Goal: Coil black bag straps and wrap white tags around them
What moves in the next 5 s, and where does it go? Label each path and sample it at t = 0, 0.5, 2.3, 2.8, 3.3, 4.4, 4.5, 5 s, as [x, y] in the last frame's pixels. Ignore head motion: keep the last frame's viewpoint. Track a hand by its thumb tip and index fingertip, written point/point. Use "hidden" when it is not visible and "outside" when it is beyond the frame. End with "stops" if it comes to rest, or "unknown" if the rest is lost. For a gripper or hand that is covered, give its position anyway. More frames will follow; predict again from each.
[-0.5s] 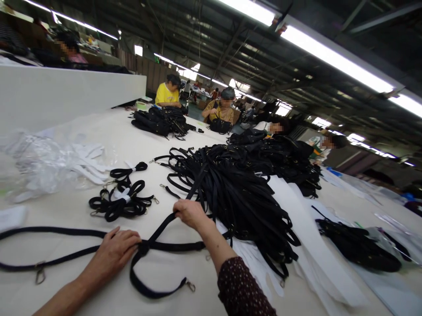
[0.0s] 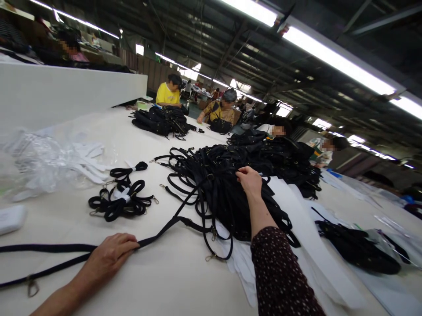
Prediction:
black bag strap with metal clasps: [99, 250] [110, 250] [156, 245] [137, 249] [152, 260] [136, 256] [130, 255] [119, 256]
black bag strap with metal clasps: [210, 209] [204, 216] stops
left hand: [131, 250]/[137, 247] [123, 254]/[141, 239] [65, 264]/[81, 232] unknown
right hand: [236, 172]/[237, 171] [222, 182]/[228, 174] [238, 230]/[237, 227] [241, 252]/[237, 250] [238, 281]/[229, 273] [217, 295]/[207, 297] [209, 286]/[203, 292] [151, 265]/[150, 264]

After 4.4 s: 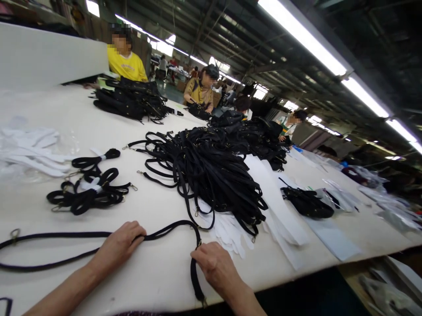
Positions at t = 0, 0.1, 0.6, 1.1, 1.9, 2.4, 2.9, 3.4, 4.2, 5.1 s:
black bag strap with metal clasps: [119, 240] [112, 240] [100, 242] [107, 240] [97, 245] [100, 245] [108, 245] [109, 247] [111, 248] [109, 253]
left hand: [143, 236]/[146, 237] [143, 235]/[146, 237] [136, 235]/[143, 234] [65, 245]/[76, 239] [54, 237]/[64, 230] [42, 270]/[47, 269] [40, 269]/[44, 267] [41, 266]/[47, 264] [43, 272]/[60, 234] [105, 258]/[112, 251]
right hand: [201, 256]/[193, 259] [193, 251]/[189, 257] [137, 245]/[135, 244] [143, 239]/[141, 241] [91, 246]/[94, 248] [93, 251]/[95, 250] [97, 260]/[103, 254] [106, 258]/[109, 252] [112, 252]/[110, 250] [117, 252]/[115, 246]

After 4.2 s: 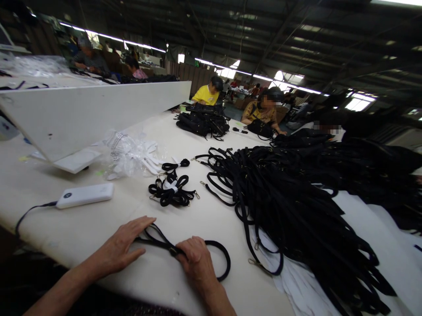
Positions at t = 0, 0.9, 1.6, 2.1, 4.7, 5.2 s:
left hand: [139, 245]/[152, 222] [173, 256]/[178, 253] [186, 272]/[190, 268] [163, 259]/[168, 263] unknown
right hand: [177, 254]/[177, 251] [182, 256]/[181, 250] [191, 248]/[189, 238] [190, 249]/[181, 242] [309, 301]/[301, 297] [300, 290]/[293, 287]

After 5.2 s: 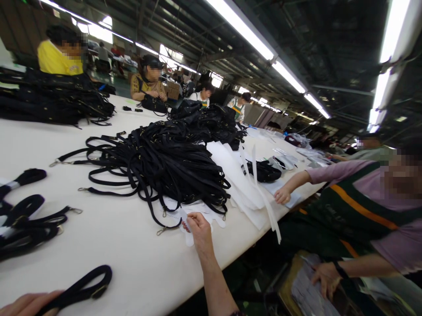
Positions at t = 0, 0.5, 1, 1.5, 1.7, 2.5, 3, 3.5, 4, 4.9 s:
black bag strap with metal clasps: hidden hidden [22, 291] [10, 296] [5, 292] [14, 300] [54, 287] [50, 288] [56, 288] [53, 292]
white serrated tag: [187, 225] [130, 240] [70, 289] [107, 276] [93, 281] [84, 293] [68, 275] [63, 286] [73, 297] [66, 305]
right hand: [188, 217]/[187, 217] [137, 242]/[127, 250] [84, 298]/outside [91, 275]/[107, 281] [97, 272]/[108, 278] [74, 283]/[81, 285] [73, 278]/[68, 278] [78, 283]/[77, 273] [85, 291]/[56, 299] [98, 293]/[66, 303]

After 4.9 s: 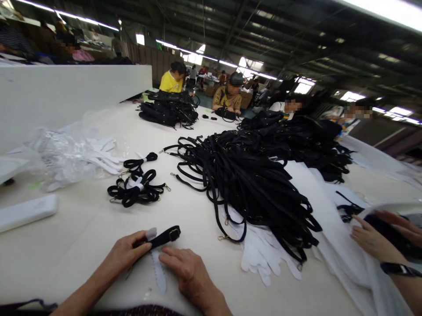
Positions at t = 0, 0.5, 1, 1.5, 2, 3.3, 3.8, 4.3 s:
white serrated tag: [157, 260] [153, 248] [153, 253] [156, 240] [156, 242] [155, 248] [156, 242] [157, 243]
left hand: [150, 244]/[154, 235] [148, 238]/[155, 230] [147, 244]/[153, 235] [148, 246]/[154, 229] [148, 248]/[153, 232] [150, 250]/[154, 240] [151, 248]/[157, 239] [156, 238]/[162, 233]
right hand: [175, 267]/[159, 259] [168, 265]/[155, 260] [160, 260]/[149, 259] [158, 242]/[156, 241] [159, 242]/[156, 246] [156, 238]/[152, 240] [163, 237]/[158, 239] [167, 260]/[161, 262]

